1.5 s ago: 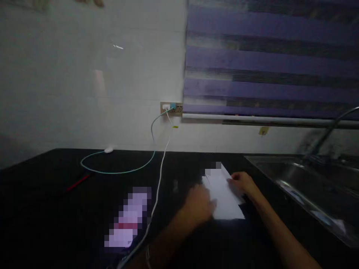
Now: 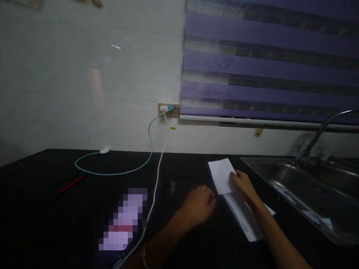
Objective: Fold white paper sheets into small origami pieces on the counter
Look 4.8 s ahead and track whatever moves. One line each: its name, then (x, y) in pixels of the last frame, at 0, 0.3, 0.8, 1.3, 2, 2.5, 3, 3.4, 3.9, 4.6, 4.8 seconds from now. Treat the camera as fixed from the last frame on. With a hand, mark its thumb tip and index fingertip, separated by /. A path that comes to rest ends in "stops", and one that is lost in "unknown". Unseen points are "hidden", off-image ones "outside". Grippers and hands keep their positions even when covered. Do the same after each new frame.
small white folded paper: (222, 176) (208, 175) (207, 180) (212, 193) (204, 180) (203, 182) (202, 182) (202, 182) (205, 181) (206, 183) (204, 184)
left hand: (216, 200)/(214, 198) (203, 178)/(196, 175) (195, 169)/(203, 176) (208, 188)/(211, 195) (204, 178)/(204, 179) (205, 180)/(205, 182) (206, 181)/(204, 182) (206, 181)/(204, 182) (201, 185)/(202, 191) (205, 185)/(200, 196) (204, 183)/(203, 194)
right hand: (230, 173)/(229, 177) (213, 171)/(211, 173) (211, 177)/(207, 171) (211, 177)/(207, 169) (210, 176)/(210, 180) (209, 176)/(207, 180) (208, 177)/(208, 184) (209, 176)/(208, 184) (211, 174)/(213, 184) (210, 175)/(214, 184) (208, 176)/(208, 183)

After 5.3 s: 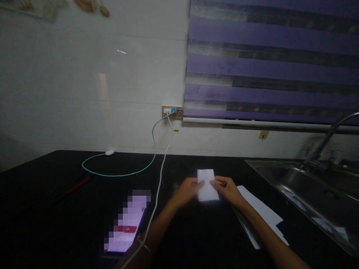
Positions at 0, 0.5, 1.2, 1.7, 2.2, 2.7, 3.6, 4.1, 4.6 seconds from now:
small white folded paper: (207, 185) (206, 187) (208, 185) (209, 186) (210, 187) (207, 186) (208, 195) (210, 192) (212, 186)
left hand: (206, 182)/(205, 191) (203, 178)/(200, 190) (203, 178)/(202, 190) (201, 182)/(204, 178) (204, 181)/(208, 191) (203, 180)/(203, 186) (206, 184)/(203, 195) (206, 182)/(202, 196) (210, 191)/(203, 201)
right hand: (210, 182)/(212, 188) (211, 184)/(210, 189) (213, 181)/(211, 187) (213, 181)/(209, 176) (213, 181)/(210, 177) (213, 178)/(208, 176) (208, 185)/(207, 188) (212, 181)/(215, 190) (214, 178)/(214, 184)

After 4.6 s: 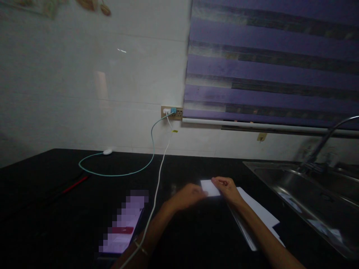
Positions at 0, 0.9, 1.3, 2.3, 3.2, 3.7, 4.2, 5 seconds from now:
small white folded paper: (210, 188) (205, 181) (203, 184) (203, 187) (200, 191) (198, 188) (203, 190) (207, 190)
left hand: (208, 192)/(200, 202) (207, 189)/(205, 201) (183, 180)/(172, 176) (202, 185)/(201, 196) (200, 185)/(202, 191) (196, 182)/(200, 186) (202, 188)/(204, 192) (205, 186)/(206, 196)
right hand: (212, 180)/(212, 186) (207, 182)/(205, 176) (206, 182)/(205, 177) (205, 184)/(207, 178) (202, 201)/(199, 188) (202, 195)/(198, 188) (208, 184)/(204, 184) (210, 181)/(207, 181)

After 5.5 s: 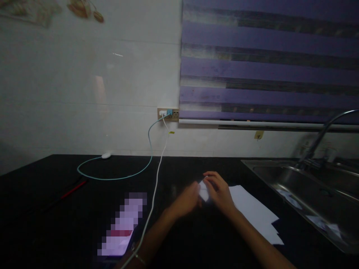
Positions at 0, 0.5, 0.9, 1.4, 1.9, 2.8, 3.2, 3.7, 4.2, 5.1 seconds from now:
small white folded paper: (204, 191) (204, 191) (204, 188) (204, 183) (206, 183) (203, 179) (201, 184) (203, 191) (202, 193) (199, 190)
left hand: (200, 185)/(203, 193) (201, 186)/(204, 193) (201, 184)/(203, 192) (199, 182)/(199, 190) (200, 182)/(200, 186) (194, 174)/(198, 179) (195, 180)/(198, 182) (200, 184)/(200, 192) (197, 184)/(198, 193) (194, 183)/(196, 185)
right hand: (207, 181)/(204, 181) (207, 182)/(204, 182) (206, 180)/(206, 173) (202, 184)/(202, 179) (204, 184)/(204, 183) (209, 181)/(203, 179) (212, 188)/(199, 180) (204, 182)/(204, 179) (202, 184)/(202, 183) (203, 190)/(196, 189)

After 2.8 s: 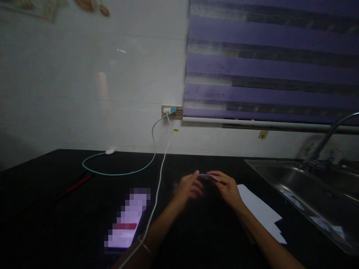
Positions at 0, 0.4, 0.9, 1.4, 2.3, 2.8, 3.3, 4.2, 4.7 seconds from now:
small white folded paper: (206, 177) (204, 182) (206, 189) (205, 191) (202, 187) (202, 187) (201, 189) (205, 193) (206, 195)
left hand: (198, 172)/(201, 177) (198, 178)/(201, 180) (203, 182)/(203, 190) (200, 181)/(201, 190) (198, 181)/(199, 183) (199, 178)/(202, 182) (202, 179)/(201, 185) (203, 181)/(203, 191) (205, 188)/(206, 197)
right hand: (213, 179)/(207, 177) (215, 187)/(203, 178) (208, 180)/(207, 177) (205, 182)/(205, 181) (206, 188)/(199, 186) (206, 192)/(199, 189) (205, 192)/(199, 189) (203, 188)/(204, 190) (204, 185)/(204, 190)

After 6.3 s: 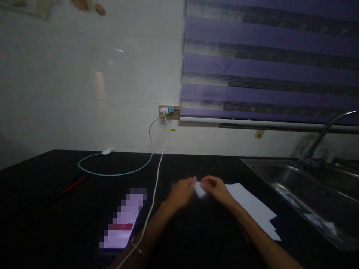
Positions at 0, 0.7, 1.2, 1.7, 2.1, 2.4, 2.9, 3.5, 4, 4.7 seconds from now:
small white folded paper: (200, 190) (199, 187) (199, 188) (198, 189) (199, 185) (199, 186) (197, 186) (199, 187) (197, 186) (195, 179)
right hand: (200, 185)/(201, 185) (201, 183)/(201, 184) (200, 184)/(201, 185) (199, 185)/(200, 185) (202, 183)/(201, 182) (201, 183)/(201, 182) (199, 186)/(198, 182) (202, 185)/(202, 183) (203, 180)/(202, 176) (200, 184)/(198, 173)

